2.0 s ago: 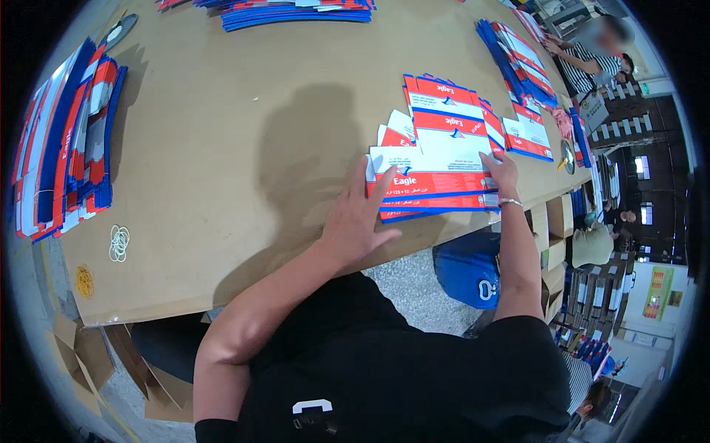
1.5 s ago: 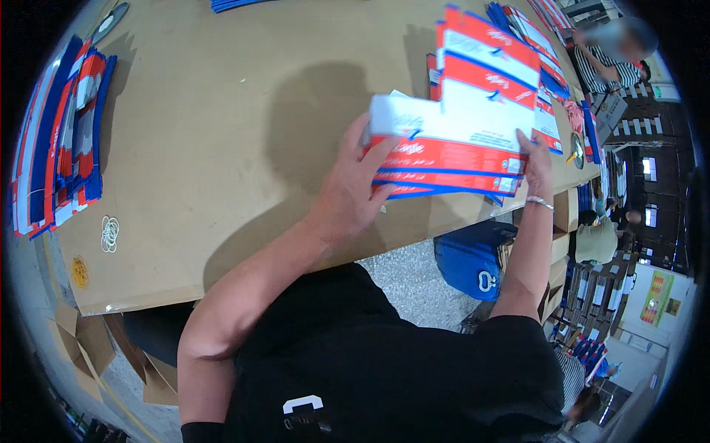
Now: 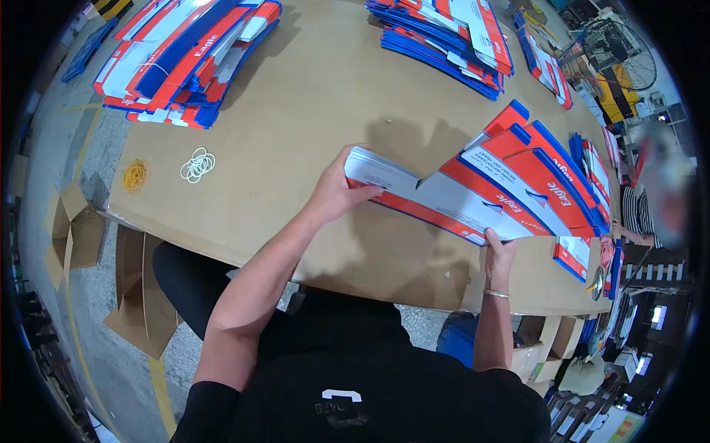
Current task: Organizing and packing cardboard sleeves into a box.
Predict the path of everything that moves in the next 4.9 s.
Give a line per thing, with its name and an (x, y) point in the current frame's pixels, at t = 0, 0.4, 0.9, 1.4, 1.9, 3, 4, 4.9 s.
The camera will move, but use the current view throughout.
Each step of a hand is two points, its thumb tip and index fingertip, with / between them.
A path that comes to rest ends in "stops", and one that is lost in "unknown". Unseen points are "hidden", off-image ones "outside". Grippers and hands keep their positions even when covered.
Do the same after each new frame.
small stack of red, white and blue cardboard sleeves: (494, 194) (490, 188) (516, 246) (514, 251) (514, 251) (514, 251) hidden hidden
open brown cardboard box: (141, 290) (141, 290) (141, 290) (141, 290) (141, 290) (141, 290) (158, 281) (158, 276)
left hand: (374, 186)/(372, 157) (396, 200)/(387, 173) (382, 184)/(372, 152) (347, 245)/(341, 212) (294, 230)/(292, 208) (303, 236)/(305, 222) (204, 297)/(196, 293) (196, 295)/(193, 292)
right hand: (490, 229)/(506, 216) (499, 239)/(507, 226) (538, 276)/(532, 273) (415, 125)/(422, 105) (368, 271)/(361, 229) (488, 264)/(491, 249) (185, 223)/(166, 218) (184, 223)/(165, 219)

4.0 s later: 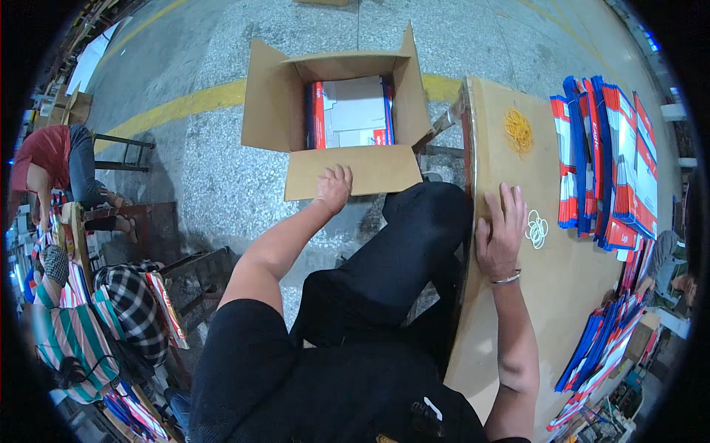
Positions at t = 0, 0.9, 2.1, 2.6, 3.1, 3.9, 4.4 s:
open brown cardboard box: (342, 111) (348, 111) (343, 115) (344, 117) (339, 135) stops
stack of red, white and blue cardboard sleeves: (349, 113) (349, 113) (349, 113) (349, 113) (349, 113) (343, 136) (341, 134)
left hand: (341, 182)/(342, 169) (342, 171)/(342, 164) (356, 174)/(358, 144) (352, 165)/(351, 160) (357, 191)/(353, 187) (328, 179)/(317, 186) (326, 173)/(324, 179)
right hand: (485, 221)/(490, 194) (484, 219)/(491, 197) (488, 231)/(492, 206) (483, 232)/(488, 205) (485, 238)/(490, 210) (493, 249)/(501, 224) (491, 248)/(499, 225)

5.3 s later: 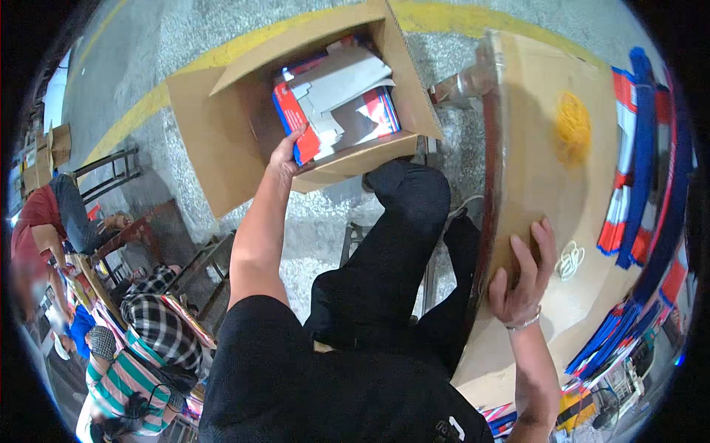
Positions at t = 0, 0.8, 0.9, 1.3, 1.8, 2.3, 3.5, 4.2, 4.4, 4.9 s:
stack of red, white and blue cardboard sleeves: (327, 100) (486, 433) outside outside (522, 376) (538, 363) stops
thick bundle of red, white and blue cardboard sleeves: (366, 120) (366, 120) (366, 120) (366, 120) (366, 120) (366, 120) (345, 90) (328, 87) (334, 100) (313, 107)
left hand: (303, 125)/(309, 131) (229, 337)/(248, 300) (244, 351)/(267, 321) (475, 440)/outside (368, 206)/(368, 209) (348, 140)/(353, 132) (372, 121)/(367, 119) (336, 118)/(338, 123) (324, 122)/(326, 125) (284, 124)/(300, 128)
right hand: (503, 268)/(515, 237) (349, 438)/outside outside outside (526, 353)/(543, 336) (451, 281)/(449, 253) (456, 298)/(455, 277) (455, 279)/(456, 268) (454, 285)/(455, 272) (458, 285)/(457, 268)

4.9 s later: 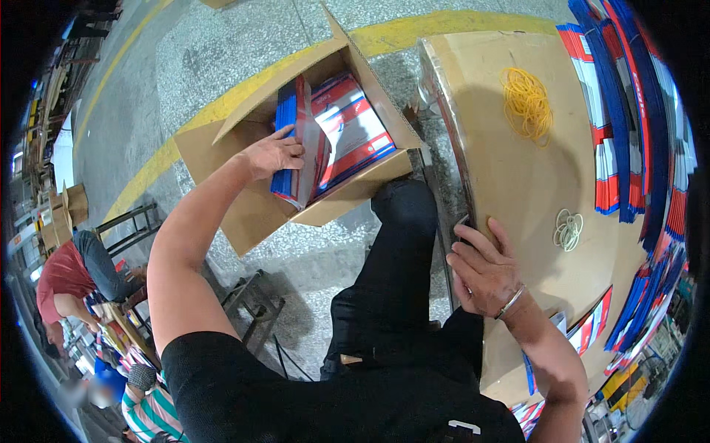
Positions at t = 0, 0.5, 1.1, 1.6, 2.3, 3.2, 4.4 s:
thick bundle of red, white and blue cardboard sleeves: (297, 144) (336, 148) (344, 407) outside (548, 427) (526, 391) (523, 407)
yellow rubber band: hidden hidden (401, 349) (537, 390) (562, 393) (505, 379) (547, 371)
left hand: (283, 164)/(298, 165) (345, 158)/(353, 161) outside outside (515, 334)/(557, 328) (533, 370)/(542, 338) (542, 377)/(546, 376)
right hand: (459, 276)/(454, 260) (458, 276)/(456, 263) (416, 260)/(421, 223) unknown

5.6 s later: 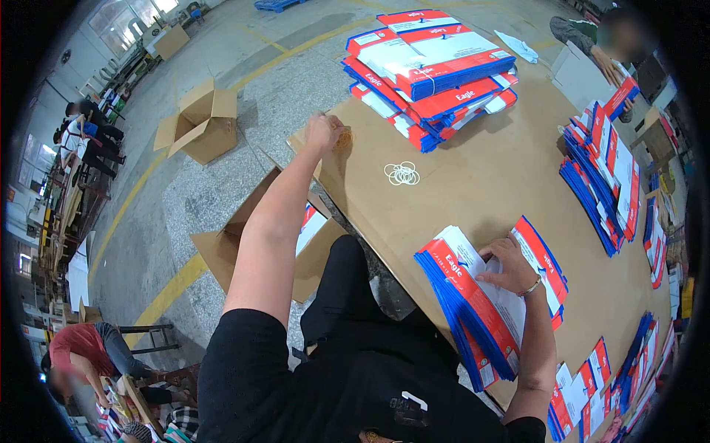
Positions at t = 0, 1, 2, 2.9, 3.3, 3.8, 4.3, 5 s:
thick bundle of red, white and blue cardboard sleeves: (483, 299) (503, 300) (473, 326) stops
Eagle cardboard sleeve: hidden (523, 288) (534, 295) (578, 286) (585, 286) (594, 385) (576, 386) (576, 386)
Eagle cardboard sleeve: hidden hidden hidden hidden (518, 297) (518, 297) (514, 305) (554, 293)
left hand: (341, 130)/(338, 127) (466, 290)/(484, 256) (481, 281)/(482, 260) (487, 251)/(492, 239) (487, 278)/(495, 249) (473, 287)/(483, 256) (464, 290)/(475, 255) (474, 281)/(485, 262)
right hand: (477, 280)/(482, 261) (462, 315)/(478, 288) (495, 325)/(527, 306) (571, 333)/(567, 324) (576, 321)/(572, 314) (595, 419)/(592, 415) (573, 368)/(574, 368) (552, 349)/(556, 340)

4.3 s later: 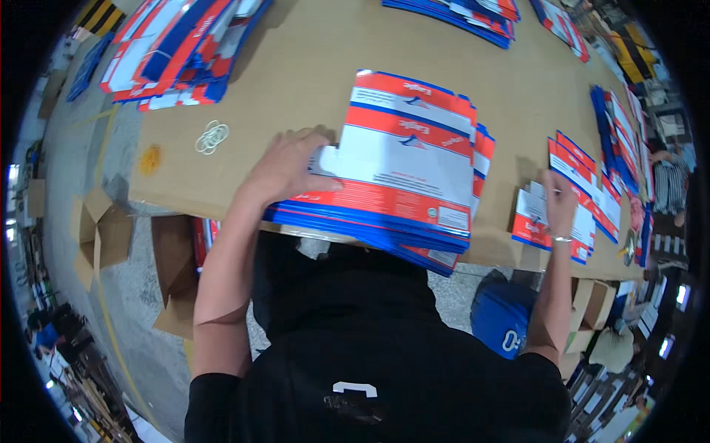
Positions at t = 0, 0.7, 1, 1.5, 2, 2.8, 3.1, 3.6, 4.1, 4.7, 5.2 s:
Eagle cardboard sleeve: (405, 161) (433, 118) (417, 110) (558, 148) (543, 187) (551, 222) stops
Eagle cardboard sleeve: hidden hidden hidden (399, 148) (402, 139) (405, 106) (409, 106) (412, 111) (414, 112) (408, 117) (404, 49)
left hand: (334, 187)/(323, 144) (314, 178)/(300, 153) (296, 178)/(282, 166) (332, 155)/(328, 129) (343, 159)/(332, 118) (291, 173)/(272, 166) (287, 174)/(274, 162) (285, 176)/(272, 169) (282, 179)/(273, 174) (300, 154)/(294, 145) (341, 175)/(327, 138)
right hand: (543, 179)/(545, 177) (489, 180)/(490, 165) (486, 179)/(490, 164) (584, 184)/(587, 180) (557, 176)/(564, 164) (474, 159)/(479, 139) (477, 169)/(478, 150) (477, 182)/(476, 161) (478, 183)/(479, 163) (476, 146)/(474, 139) (461, 57)/(460, 62)

